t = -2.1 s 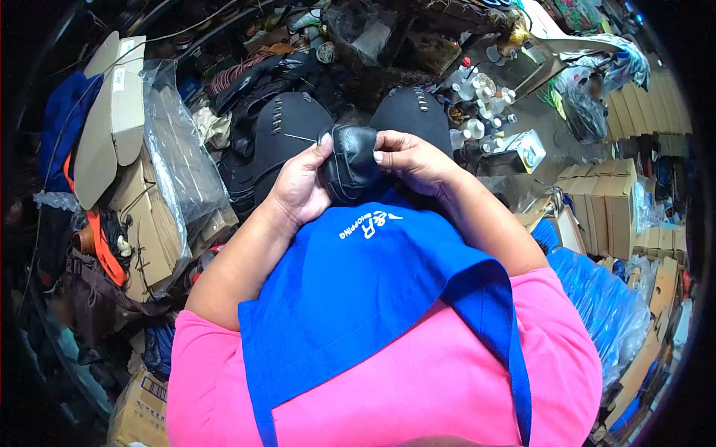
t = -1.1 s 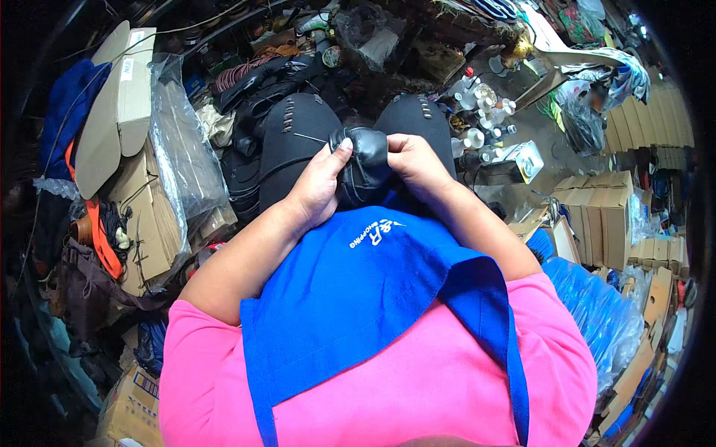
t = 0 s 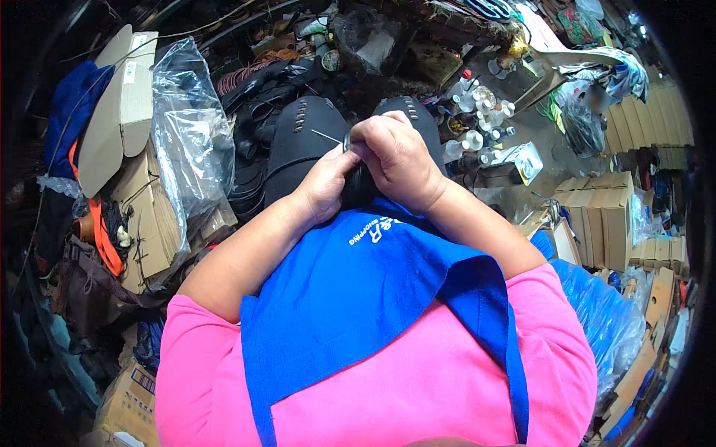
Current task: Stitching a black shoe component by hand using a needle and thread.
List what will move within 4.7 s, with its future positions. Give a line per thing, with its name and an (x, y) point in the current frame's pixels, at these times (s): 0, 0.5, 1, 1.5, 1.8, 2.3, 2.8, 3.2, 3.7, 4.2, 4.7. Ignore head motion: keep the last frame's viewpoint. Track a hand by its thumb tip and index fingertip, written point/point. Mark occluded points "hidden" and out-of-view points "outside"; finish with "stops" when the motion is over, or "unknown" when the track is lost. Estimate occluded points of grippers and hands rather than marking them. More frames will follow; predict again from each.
black leather shoe piece: (358, 177) (368, 166) (368, 166) (363, 168) (357, 168) (372, 167) (373, 166) (374, 165) (374, 163) (376, 184) (357, 163)
sewing needle with black thread: (327, 136) (298, 132) (270, 128) (278, 133) hidden hidden hidden hidden hidden hidden hidden
sewing needle with black thread: hidden (450, 97) (418, 115) hidden hidden hidden (389, 152) (384, 152) hidden hidden hidden
left hand: (361, 144)/(379, 144) (306, 130)/(316, 125) (279, 125)/(261, 108) (264, 119)/(292, 121) (248, 110)/(266, 136) (276, 107)/(295, 116) (355, 154)/(366, 129) (358, 155)/(371, 133) (357, 128)/(371, 99) (374, 171)/(376, 167) (340, 165)/(347, 97)
right hand: (356, 156)/(355, 145) (463, 76)/(446, 83) (433, 126)/(416, 120) (368, 174)/(370, 153) (369, 175)/(367, 159) (426, 131)/(410, 123) (418, 151)/(411, 145) (406, 158)/(401, 151) (437, 127)/(434, 105) (381, 160)/(372, 149) (371, 160)/(369, 154)

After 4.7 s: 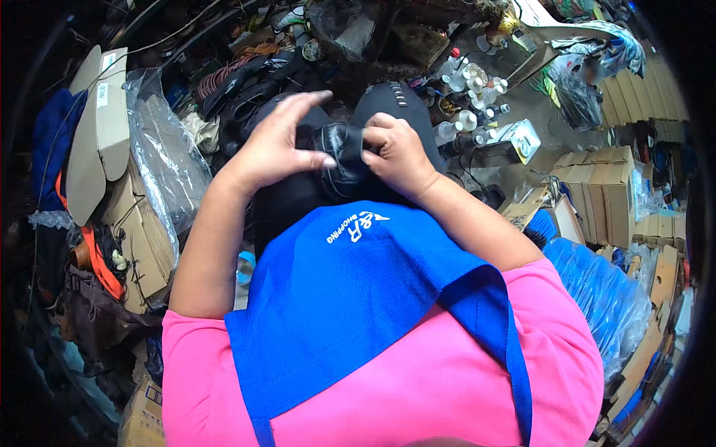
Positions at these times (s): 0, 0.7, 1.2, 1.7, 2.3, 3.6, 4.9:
black leather shoe piece: (345, 159) (349, 157) (351, 156) (357, 160) (370, 168) (371, 164) (371, 160)
sewing needle with black thread: hidden hidden hidden hidden hidden (402, 91) (385, 144)
left hand: (327, 163)/(328, 89) (335, 171)/(336, 120) (335, 171)/(338, 122) (335, 165)/(333, 129) (348, 181)/(359, 136) (345, 160)/(354, 127) (352, 149)/(364, 124)
right hand: (360, 154)/(358, 147) (373, 143)/(375, 142) (370, 148)/(362, 147) (382, 150)/(385, 149) (407, 184)/(411, 180) (423, 86)/(408, 75) (415, 143)/(402, 137)

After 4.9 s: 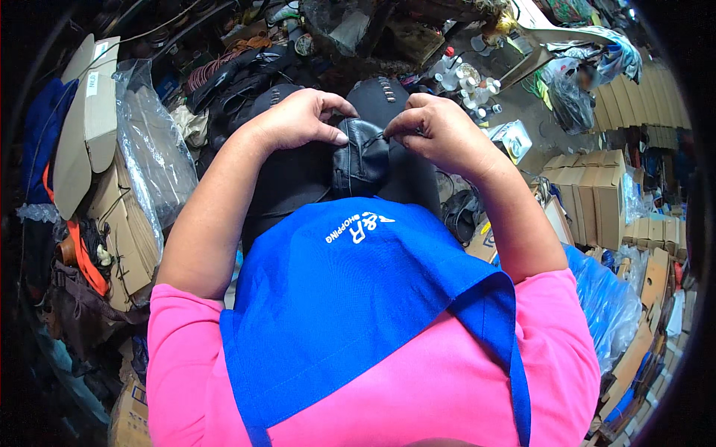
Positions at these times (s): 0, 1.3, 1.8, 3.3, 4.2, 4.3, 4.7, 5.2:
black leather shoe piece: (360, 155) (360, 156) (358, 156) (354, 157) (352, 158) (353, 158) (351, 158) (346, 153)
sewing needle with black thread: hidden hidden (325, 136) (340, 148) (339, 149) (339, 146) (357, 136) (363, 134)
sewing needle with black thread: (375, 140) (358, 142) (360, 142) (354, 144) (356, 145) (355, 144) (335, 140) (321, 140)
left hand: (341, 144)/(354, 119) (343, 141)/(350, 116) (305, 142)/(322, 121) (312, 155)/(330, 143) (326, 159)/(325, 150) (329, 154)/(328, 143) (333, 153)/(328, 139) (306, 145)/(297, 144)
right hand: (406, 139)/(393, 132) (379, 143)/(370, 137) (391, 148)/(372, 141) (377, 153)/(363, 139) (372, 154)/(362, 139) (369, 152)/(360, 136) (361, 146)/(354, 131) (375, 140)/(381, 138)

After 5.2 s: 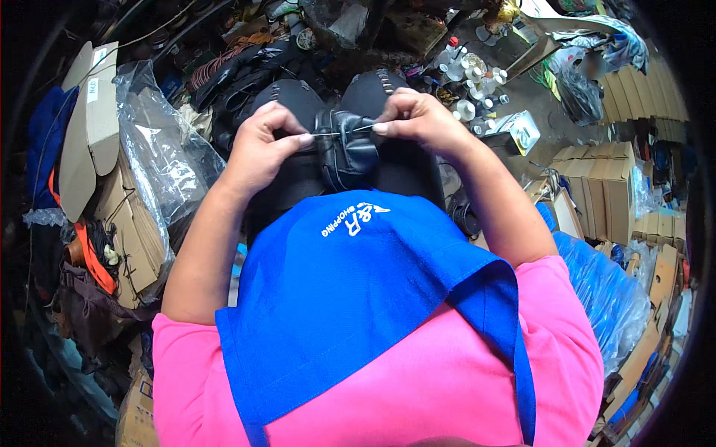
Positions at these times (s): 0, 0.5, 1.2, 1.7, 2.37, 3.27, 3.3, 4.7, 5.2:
black leather shoe piece: (347, 148) (353, 147) (353, 147) (353, 147) (353, 147) (353, 129) (354, 130) (334, 145) (332, 147)
sewing needle with black thread: (365, 127) hidden hidden hidden (411, 68) (401, 89) (401, 89) hidden (364, 103)
sewing needle with black thread: (322, 134) (313, 144) hidden hidden hidden (272, 108) (272, 108) hidden hidden
left hand: (306, 140)/(298, 139) (290, 148)/(294, 146) (232, 93)/(245, 111) (220, 96)/(229, 115) (314, 115)/(292, 86) (350, 165)/(363, 150) (359, 169)/(378, 152) (324, 153)/(328, 145) (315, 147)/(320, 145)
right hand: (376, 133)/(383, 131) (389, 133)/(384, 132) (425, 70)/(418, 88) (429, 73)/(429, 91) (423, 57)/(404, 59) (425, 105)/(422, 94) (419, 124)/(417, 115) (352, 131)/(360, 126) (358, 141)/(352, 127)

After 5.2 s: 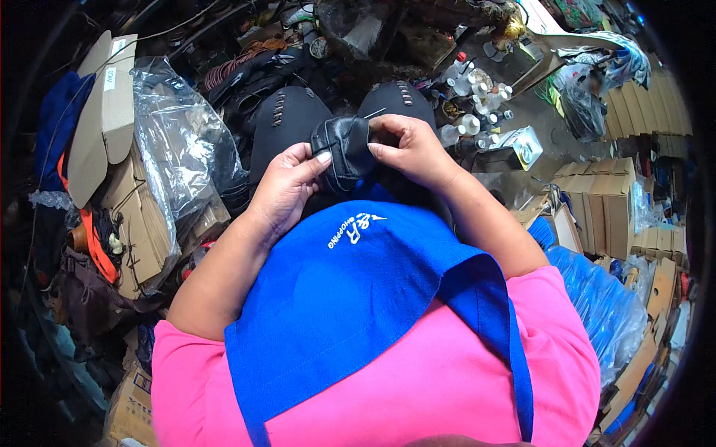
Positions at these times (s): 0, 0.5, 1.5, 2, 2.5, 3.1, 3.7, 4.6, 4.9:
black leather shoe piece: (342, 153) (342, 156) (339, 151) (335, 152) (335, 147) (339, 150) (297, 158) (355, 171) (360, 162)
left hand: (326, 152)/(331, 151) (318, 149)/(327, 152) (314, 158)/(316, 166) (281, 150)/(281, 145) (280, 150)/(274, 145) (297, 157)/(299, 131) (261, 161)/(270, 151) (337, 190)/(334, 177) (338, 168)/(338, 127)
right hand: (367, 148)/(362, 135) (359, 152)/(355, 139) (352, 141)/(341, 134) (346, 146)/(336, 142) (344, 136)/(342, 127) (345, 143)/(336, 136) (304, 142)/(298, 134) (382, 183)/(381, 177) (390, 170)/(391, 164)

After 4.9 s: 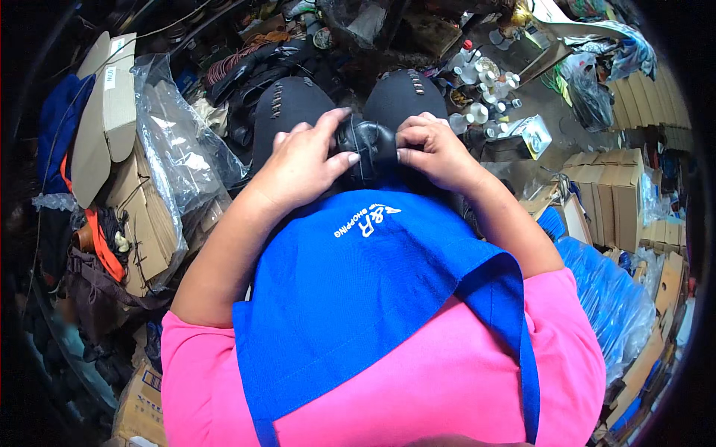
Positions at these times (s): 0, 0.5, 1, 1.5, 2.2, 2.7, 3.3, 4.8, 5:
black leather shoe piece: (367, 151) (369, 146) (384, 143) (382, 141) (382, 141) (383, 145) stops
sewing needle with black thread: hidden (361, 107) (404, 84) (401, 124) (393, 127) (387, 128) (379, 128) stops
left hand: (344, 157)/(343, 116) (340, 134)/(348, 103) (366, 125)/(375, 98) (365, 127)/(377, 102) (367, 128)/(379, 104) (365, 133)/(373, 113) (353, 158)/(348, 142) (343, 138)/(350, 129) (346, 139)/(355, 129)
right hand: (398, 159)/(398, 152) (397, 120)/(377, 105) (418, 73)/(407, 62) (433, 129)/(419, 120) (420, 132)/(409, 123) (407, 133)/(396, 126) (399, 137)/(387, 126) (400, 135)/(384, 129) (400, 138)/(382, 130)

